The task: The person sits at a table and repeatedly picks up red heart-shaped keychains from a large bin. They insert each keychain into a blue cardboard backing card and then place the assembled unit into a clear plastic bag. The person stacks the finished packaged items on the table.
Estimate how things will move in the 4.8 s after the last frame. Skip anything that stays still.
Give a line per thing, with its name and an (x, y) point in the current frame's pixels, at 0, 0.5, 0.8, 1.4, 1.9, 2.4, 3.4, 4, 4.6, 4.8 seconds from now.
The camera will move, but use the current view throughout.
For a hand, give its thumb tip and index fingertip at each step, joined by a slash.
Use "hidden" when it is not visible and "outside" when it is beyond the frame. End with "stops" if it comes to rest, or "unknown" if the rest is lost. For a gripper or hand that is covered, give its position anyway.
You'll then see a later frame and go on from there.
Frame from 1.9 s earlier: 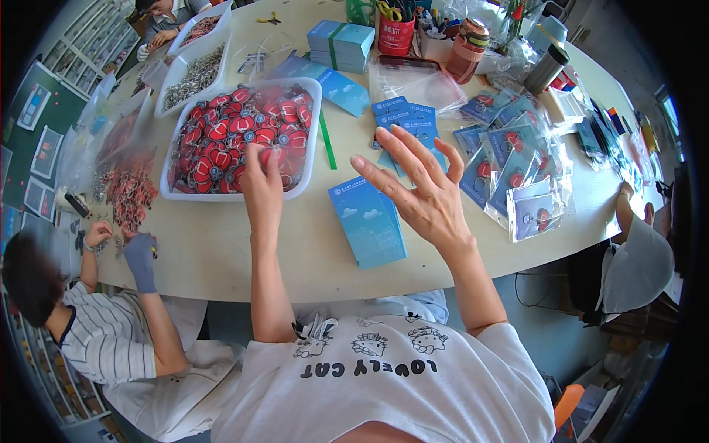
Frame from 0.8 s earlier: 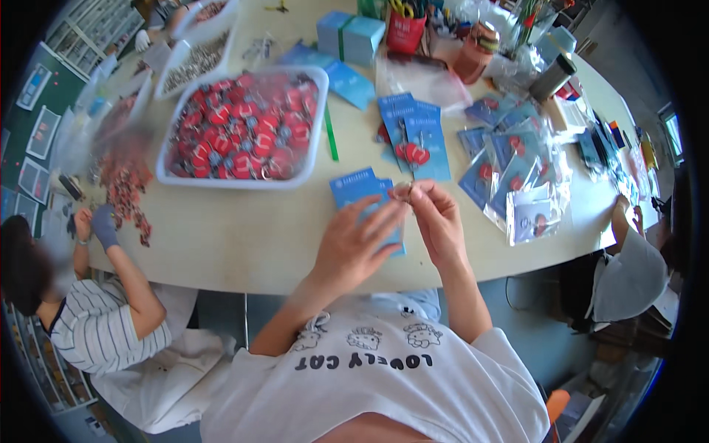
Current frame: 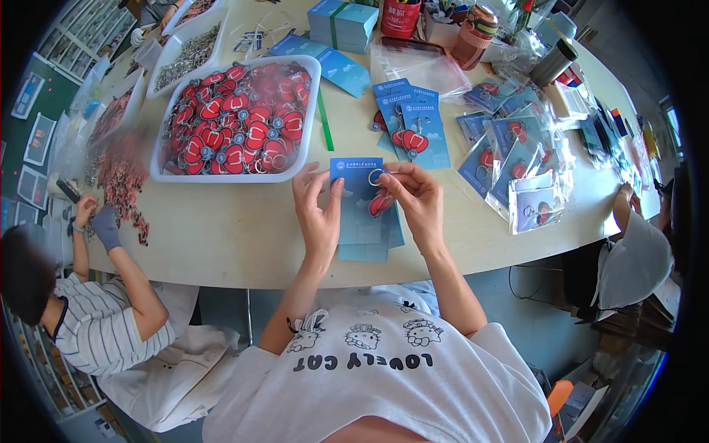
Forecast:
red heart keychain: (381, 203) (371, 199) (382, 211) (417, 174) (427, 142) (435, 114) (435, 114) (435, 114) (435, 114) hidden
blue backing card: (358, 200) (362, 182) (357, 183) (387, 149) (427, 108) (436, 118) (436, 118) (436, 118) (436, 118) hidden
red heart keychain: hidden hidden hidden hidden (274, 153) (353, 180) (385, 195) (378, 210) (399, 184) (449, 139)
blue backing card: hidden hidden hidden (369, 205) (369, 205) (369, 205) (370, 172) (358, 172) (370, 161) (427, 115)
left hand: (337, 177)/(335, 174) (351, 179)/(351, 168) (346, 180)/(348, 168) (296, 150)/(287, 129) (277, 162)/(273, 152) (333, 148)/(327, 141) (367, 172)/(365, 159) (349, 168)/(344, 158) (345, 145)/(347, 133) (269, 142)/(269, 121)
right hand: (386, 175)/(386, 172) (372, 176)/(378, 171) (372, 172)/(389, 154) (404, 140)/(411, 140) (399, 125)/(411, 97) (346, 157)/(347, 141) (388, 166)/(386, 168) (370, 170)/(375, 177) (383, 160)/(393, 150) (440, 108)/(450, 106)

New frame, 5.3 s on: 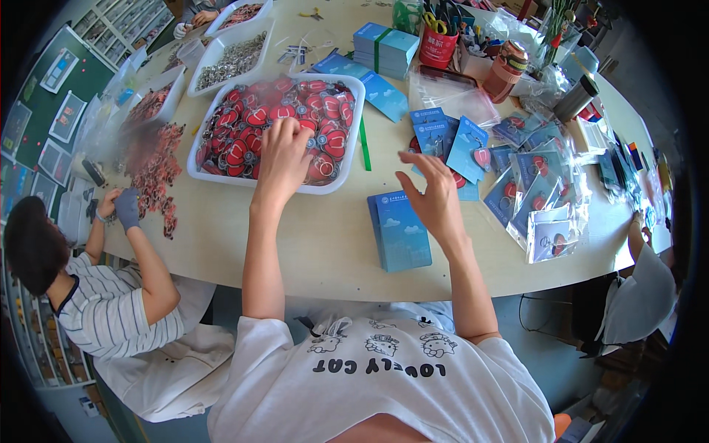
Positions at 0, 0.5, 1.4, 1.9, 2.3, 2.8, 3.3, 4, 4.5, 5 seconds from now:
red heart keychain: (290, 126) (390, 212) (408, 236) (400, 238) (455, 226) (447, 233) (443, 226) (424, 236) (408, 244) (405, 240)
blue backing card: (403, 230) (403, 230) (403, 230) (403, 230) (410, 226) (396, 225) (386, 213) (414, 205) (419, 218) (418, 216)
left hand: (307, 152)/(309, 133) (405, 207)/(392, 207) (419, 240)/(388, 232) (407, 244)/(382, 233) (390, 215)/(369, 200) (384, 212)/(363, 190) (371, 207)/(365, 196) (398, 203)/(401, 195) (397, 203)/(397, 187) (399, 199)/(402, 190)
right hand: (403, 174)/(407, 153) (410, 187)/(384, 192) (404, 249)/(402, 223) (432, 236)/(425, 234) (473, 226)/(463, 216) (452, 213)/(447, 205) (446, 211)/(444, 210) (418, 195)/(436, 187) (411, 206)/(417, 193) (419, 205)/(419, 202)

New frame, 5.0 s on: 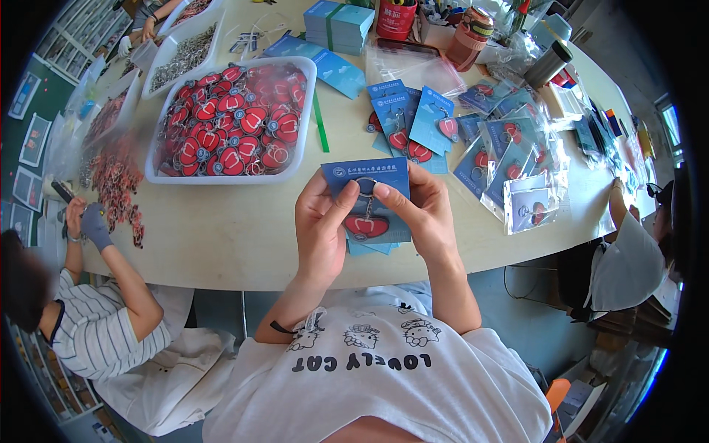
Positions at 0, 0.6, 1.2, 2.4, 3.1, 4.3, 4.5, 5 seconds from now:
left hand: (353, 181)/(357, 170) (351, 179)/(345, 164) (352, 169)/(347, 162) (350, 166)/(345, 162) (359, 186)/(349, 170) (359, 187)/(349, 166) (355, 182)/(345, 163) (361, 170)/(357, 154)
right hand: (377, 185)/(378, 182) (375, 186)/(380, 178) (369, 193)/(371, 172) (364, 195)/(369, 174) (376, 185)/(381, 174) (379, 193)/(380, 183) (375, 185)/(376, 176) (377, 191)/(381, 166)

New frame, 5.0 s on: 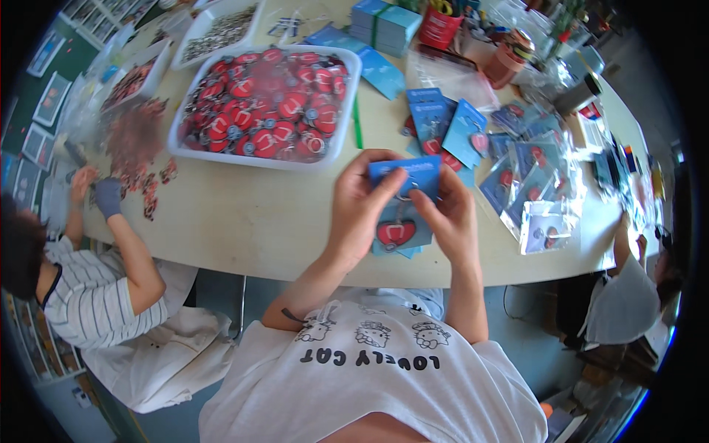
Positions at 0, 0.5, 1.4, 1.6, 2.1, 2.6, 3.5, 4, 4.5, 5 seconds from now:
red heart keychain: (395, 231) (468, 137) (468, 137) (468, 137) (468, 137) (468, 137) (468, 137) (468, 137) hidden hidden
blue backing card: (403, 200) (460, 131) (460, 131) (460, 131) (460, 131) (460, 131) (460, 131) (460, 131) hidden hidden
red heart keychain: hidden (295, 134) (464, 168) (472, 213) (431, 220) (414, 222) (414, 222) (416, 224) (478, 163) (492, 147)
blue backing card: hidden (405, 212) (405, 212) (402, 211) (379, 193) (392, 184) (385, 182) (397, 188) (464, 133) (477, 127)
left hand: (402, 171)/(399, 155) (305, 148)/(307, 135) (406, 174)/(393, 153) (403, 189)/(394, 169) (370, 166)/(359, 156) (379, 178)/(382, 170) (375, 171)/(350, 140) (385, 178)/(380, 166) (321, 126)/(310, 99) (325, 136)/(319, 128)
right hand: (412, 195)/(418, 170) (456, 136)/(481, 110) (489, 172)/(477, 168) (485, 171)/(471, 166) (427, 180)/(427, 186) (401, 177)/(398, 185) (398, 173)/(403, 175) (400, 188)/(410, 181) (476, 131)/(477, 136) (445, 144)/(464, 119)

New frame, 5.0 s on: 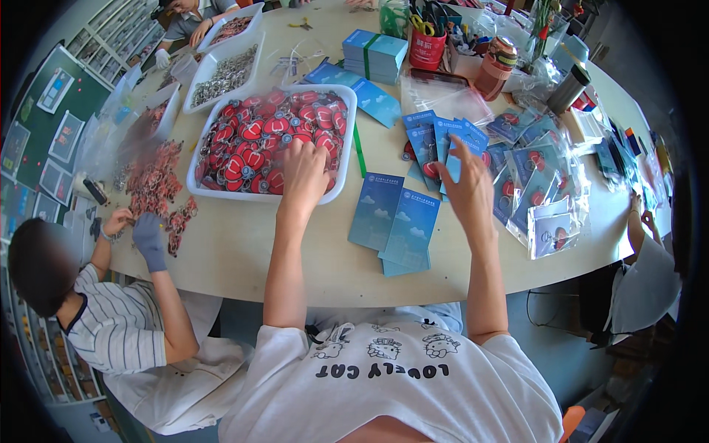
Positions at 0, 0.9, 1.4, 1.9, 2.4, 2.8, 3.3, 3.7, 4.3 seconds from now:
red heart keychain: (306, 153) (395, 189) (455, 241) (443, 235) (430, 224) (424, 229) (421, 238) (411, 235) (444, 169)
blue backing card: (376, 210) (376, 210) (380, 207) (375, 209) (401, 196) (399, 197) (390, 194) (388, 192) (463, 158)
left hand: (332, 168)/(325, 162) (383, 178)/(381, 179) (393, 214)/(373, 186) (377, 201)/(357, 175) (396, 200)/(394, 186) (389, 195)/(391, 185) (378, 192)/(378, 183) (375, 188)/(373, 181) (343, 143)/(336, 117)
right hand: (442, 163)/(457, 137) (397, 201)/(401, 173) (471, 203)/(461, 205) (437, 205)/(429, 208) (414, 190)/(418, 191) (414, 193)/(417, 191) (401, 195)/(404, 205) (395, 200)/(403, 206) (474, 145)/(477, 137)

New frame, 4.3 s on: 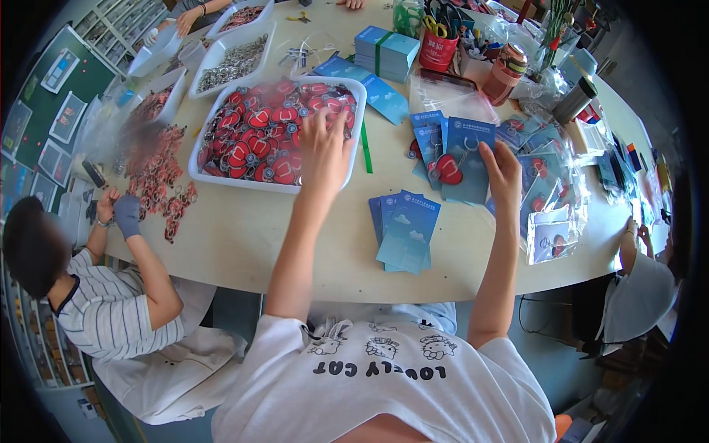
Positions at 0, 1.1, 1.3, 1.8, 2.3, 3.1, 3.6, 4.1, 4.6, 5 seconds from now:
red heart keychain: (328, 114) (420, 205) (456, 194) (419, 222) (415, 226) (410, 227) (402, 215) (404, 217) (400, 217) (400, 213)
blue backing card: (408, 233) (408, 233) (417, 229) (447, 183) (442, 187) (422, 192) (420, 180) (410, 184) stops
left hand: (350, 138)/(346, 111) (413, 199)/(396, 174) (408, 210)/(394, 189) (405, 186)/(406, 177) (399, 187)/(399, 181) (394, 182)/(396, 179) (384, 179)/(387, 172) (377, 175)/(382, 168) (380, 179)/(384, 168) (382, 184)/(384, 173)
right hand: (479, 148)/(482, 141) (448, 191)/(442, 191) (476, 185)/(470, 185) (427, 185)/(427, 185) (426, 186)/(436, 171) (411, 193)/(429, 169) (410, 200)/(412, 180) (416, 191)/(426, 165) (411, 193)/(412, 177) (405, 197)/(411, 180)

